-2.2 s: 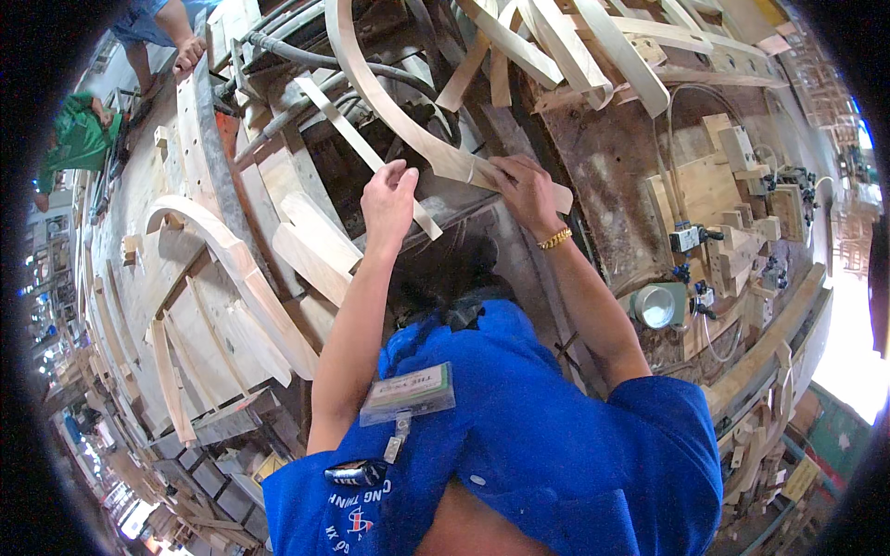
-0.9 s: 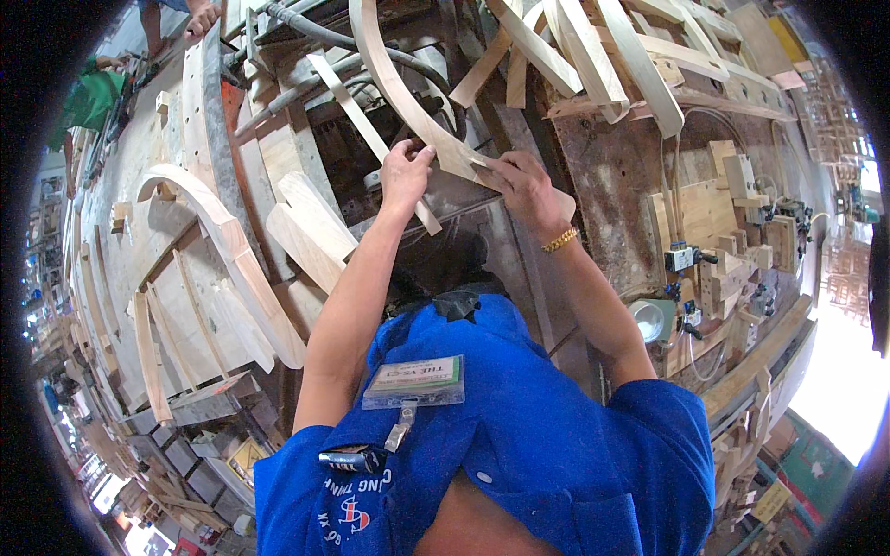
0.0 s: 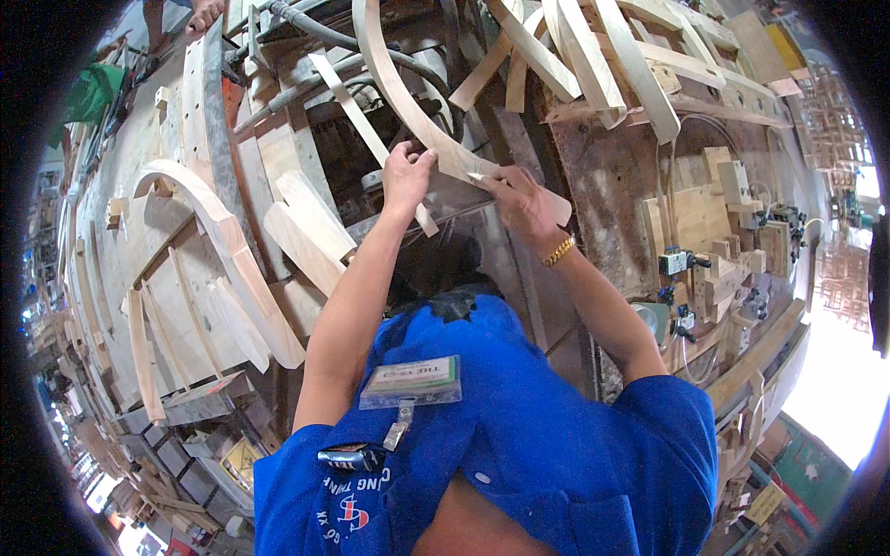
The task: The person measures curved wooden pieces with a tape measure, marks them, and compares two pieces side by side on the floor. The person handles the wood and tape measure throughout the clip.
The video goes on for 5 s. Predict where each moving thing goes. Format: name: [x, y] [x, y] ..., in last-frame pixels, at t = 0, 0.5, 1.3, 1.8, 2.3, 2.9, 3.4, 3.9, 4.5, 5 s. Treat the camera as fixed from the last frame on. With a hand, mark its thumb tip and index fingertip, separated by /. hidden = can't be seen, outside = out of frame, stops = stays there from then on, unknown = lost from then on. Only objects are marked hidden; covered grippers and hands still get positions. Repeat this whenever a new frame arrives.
curved wooden piece: [412, 111] [414, 117] [414, 115] [413, 114] [407, 108] [369, 71] [393, 53] [272, 247] [228, 479] [273, 491]
curved wooden piece: [225, 231] [225, 231] [225, 231] [225, 231] [225, 231] [225, 231] [234, 216] [193, 263] [237, 529] [328, 508]
small thin marking tool: [478, 178] [475, 195] [481, 185] [495, 175] [559, 152] hidden hidden hidden hidden hidden
left hand: [432, 152]/[411, 143] [432, 152]/[414, 144] [435, 153]/[415, 144] [433, 152]/[417, 144] [432, 141]/[406, 137] [424, 104]/[417, 101] [260, 295]/[251, 305] [294, 316]/[297, 316] [339, 525]/[311, 516] [370, 492]/[374, 490]
right hand: [496, 194]/[483, 177] [495, 205]/[481, 190] [490, 187]/[486, 173] [489, 183]/[489, 176] [565, 155]/[568, 149] [535, 218]/[523, 180] [478, 201]/[472, 175] [444, 227]/[443, 197] [349, 471]/[326, 449] [348, 491]/[345, 483]

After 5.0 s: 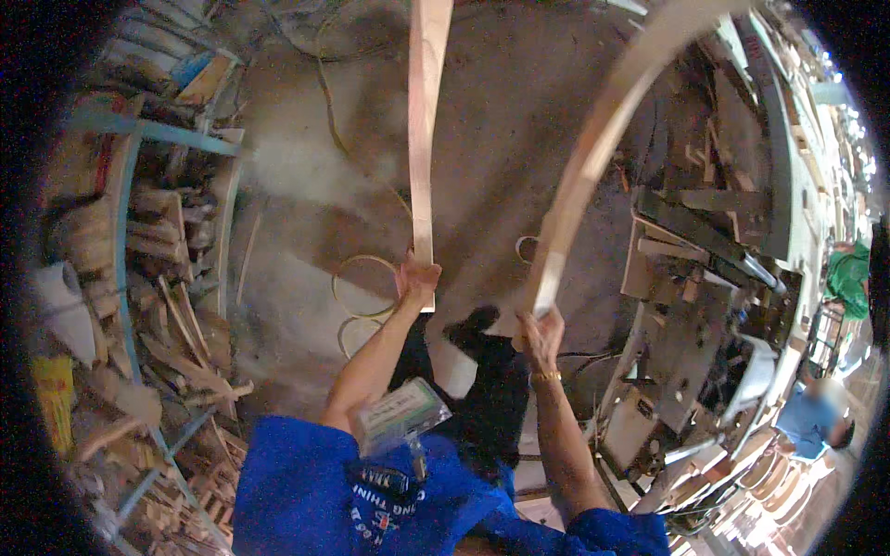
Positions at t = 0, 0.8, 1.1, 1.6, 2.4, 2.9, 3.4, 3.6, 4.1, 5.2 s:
curved wooden piece: [595, 146] [473, 139] [466, 130] [464, 110] [471, 129] [469, 138] [460, 122] [459, 127] [458, 126] [452, 114]
curved wooden piece: [421, 118] [436, 134] [435, 126] [429, 108] [428, 127] [423, 135] [417, 121] [417, 125] [417, 126] [413, 114]
left hand: [438, 266]/[423, 256] [453, 182]/[446, 175] [449, 187]/[441, 183] [436, 188]/[430, 183] [437, 190]/[425, 182] [433, 192]/[421, 188] [427, 194]/[416, 191] [423, 197]/[412, 194] [426, 200]/[414, 194] [424, 193]/[416, 185]
right hand: [520, 313]/[527, 306] [458, 190]/[471, 184] [457, 192]/[470, 184] [461, 196]/[472, 191] [462, 191]/[473, 187] [464, 198]/[474, 191] [457, 203]/[467, 197] [455, 206]/[466, 198] [455, 207]/[464, 200] [455, 201]/[464, 191]

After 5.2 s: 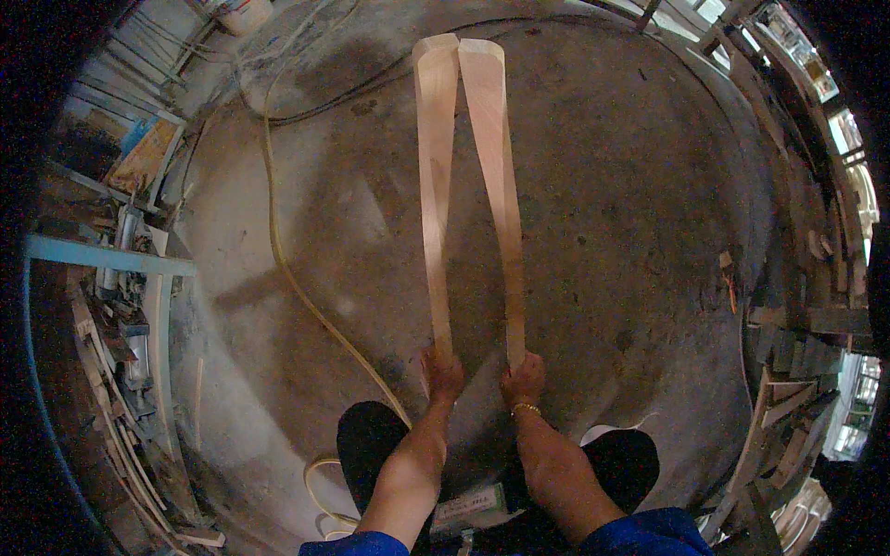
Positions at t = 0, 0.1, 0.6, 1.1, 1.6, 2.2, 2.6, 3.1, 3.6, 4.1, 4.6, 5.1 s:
curved wooden piece: [503, 206] [504, 206] [504, 205] [500, 203] [503, 205] [506, 202] [503, 209] [514, 202] [511, 209] [505, 217] [505, 232] [506, 223]
curved wooden piece: [435, 206] [436, 205] [434, 206] [430, 205] [431, 206] [432, 204] [430, 208] [437, 200] [427, 198] [434, 217] [432, 229] [433, 221]
left hand: [455, 356]/[440, 340] [456, 359]/[439, 343] [457, 360]/[441, 347] [452, 359]/[436, 347] [456, 359]/[439, 342] [457, 359]/[439, 344] [458, 358]/[440, 343] [469, 355]/[449, 338] [469, 351]/[448, 336] [472, 361]/[453, 349] [473, 364]/[446, 354] [473, 368]/[453, 360]
right hand: [508, 368]/[524, 350] [509, 367]/[525, 350] [509, 366]/[526, 349] [508, 364]/[526, 348] [507, 367]/[524, 349] [509, 367]/[525, 350] [512, 367]/[530, 353] [529, 366]/[545, 346] [523, 356]/[544, 337] [523, 375]/[542, 360] [526, 381]/[542, 367] [523, 387]/[540, 368]

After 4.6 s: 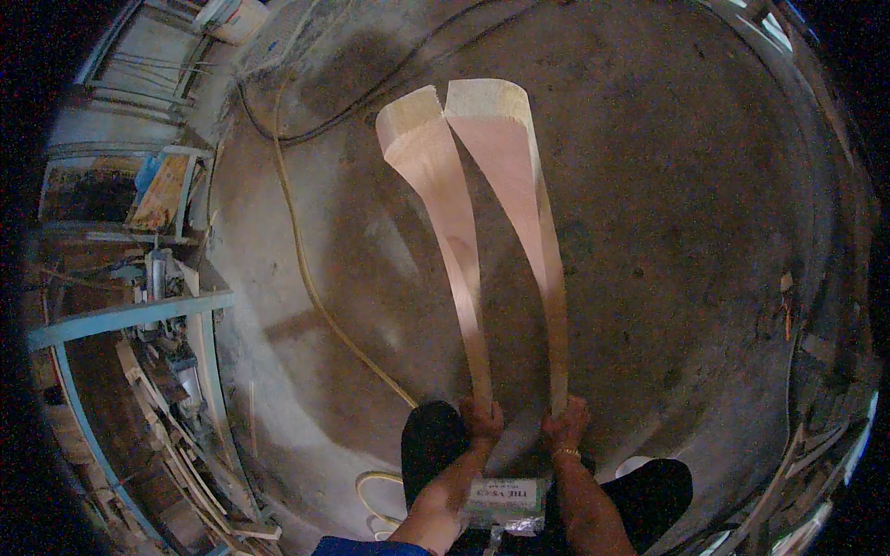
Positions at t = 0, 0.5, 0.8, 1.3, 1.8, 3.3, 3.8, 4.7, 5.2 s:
curved wooden piece: [538, 250] [541, 246] [543, 247] [549, 277] [550, 298] [513, 264] [503, 228] [461, 220] [426, 279]
curved wooden piece: [459, 253] [461, 242] [462, 240] [450, 261] [453, 264] [459, 265] [455, 225] [439, 217] [432, 258]
left hand: [497, 393]/[471, 381] [498, 392]/[480, 384] [497, 390]/[475, 382] [492, 392]/[474, 380] [491, 384]/[468, 373] [483, 374]/[463, 361] [473, 378]/[460, 366] [471, 368]/[453, 357] [458, 367]/[438, 353]
right hand: [549, 408]/[566, 396] [547, 410]/[566, 392] [549, 404]/[568, 387] [554, 396]/[566, 383] [548, 392]/[569, 375] [550, 381]/[562, 364] [550, 384]/[558, 370] [487, 376]/[504, 371] [443, 367]/[457, 352]

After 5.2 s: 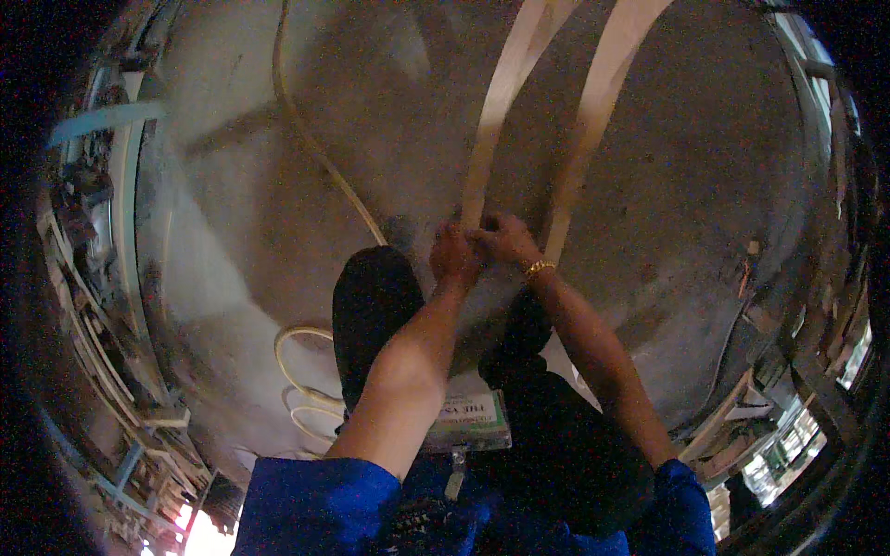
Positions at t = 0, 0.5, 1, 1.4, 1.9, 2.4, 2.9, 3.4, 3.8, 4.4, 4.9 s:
curved wooden piece: [595, 111] [595, 111] [586, 139] [587, 150] [592, 143] [599, 89] [602, 82] [598, 81] [596, 107] [632, 151] [629, 147]
curved wooden piece: [494, 108] [471, 112] [461, 109] [470, 118] [470, 102] [477, 48] [495, 48] [490, 48] [478, 63] [463, 83] [459, 72]
left hand: [480, 237]/[458, 216] [456, 247]/[446, 228] [440, 247]/[438, 214] [448, 244]/[448, 210] [455, 239]/[462, 213] [473, 247]/[476, 223] [472, 241]/[472, 221] [465, 232]/[455, 208] [466, 236]/[452, 207] [458, 235]/[434, 205] [455, 229]/[431, 201]
right hand: [470, 233]/[480, 221] [449, 230]/[465, 224] [524, 236]/[550, 230] [526, 235]/[552, 228] [527, 225]/[551, 225] [534, 231]/[553, 228] [527, 238]/[550, 231] [523, 233]/[548, 224] [542, 221]/[556, 212] [549, 220]/[571, 224] [540, 222]/[561, 223]

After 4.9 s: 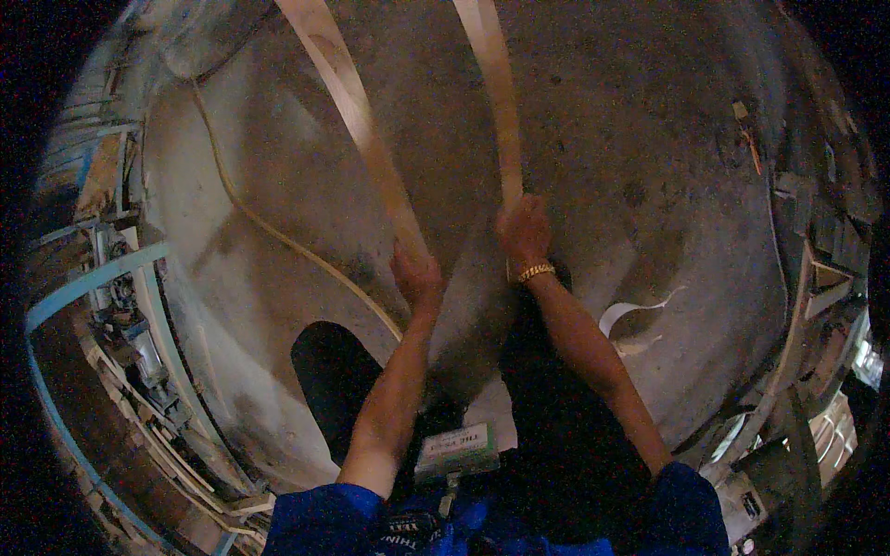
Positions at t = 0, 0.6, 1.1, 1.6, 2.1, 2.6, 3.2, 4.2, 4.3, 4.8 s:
curved wooden piece: [501, 83] [500, 90] [499, 94] [505, 91] [492, 54] [484, 49] [478, 47] [468, 54] [464, 57] [464, 73]
curved wooden piece: [357, 118] [389, 115] [398, 116] [404, 116] [404, 73] [394, 67] [396, 64] [376, 70] [371, 71] [370, 86]
left hand: [428, 252]/[395, 237] [433, 240]/[403, 217] [426, 237]/[398, 215] [436, 246]/[407, 224] [430, 249]/[401, 226] [426, 247]/[397, 220] [431, 248]/[404, 228] [426, 261]/[394, 238] [422, 258]/[389, 235] [425, 268]/[394, 246]
right hand: [501, 208]/[523, 198] [498, 208]/[520, 198] [499, 206]/[522, 197] [506, 212]/[531, 206] [499, 218]/[521, 207] [497, 216]/[516, 207] [494, 215]/[517, 205] [498, 233]/[523, 216] [495, 236]/[521, 218] [488, 241]/[511, 228]

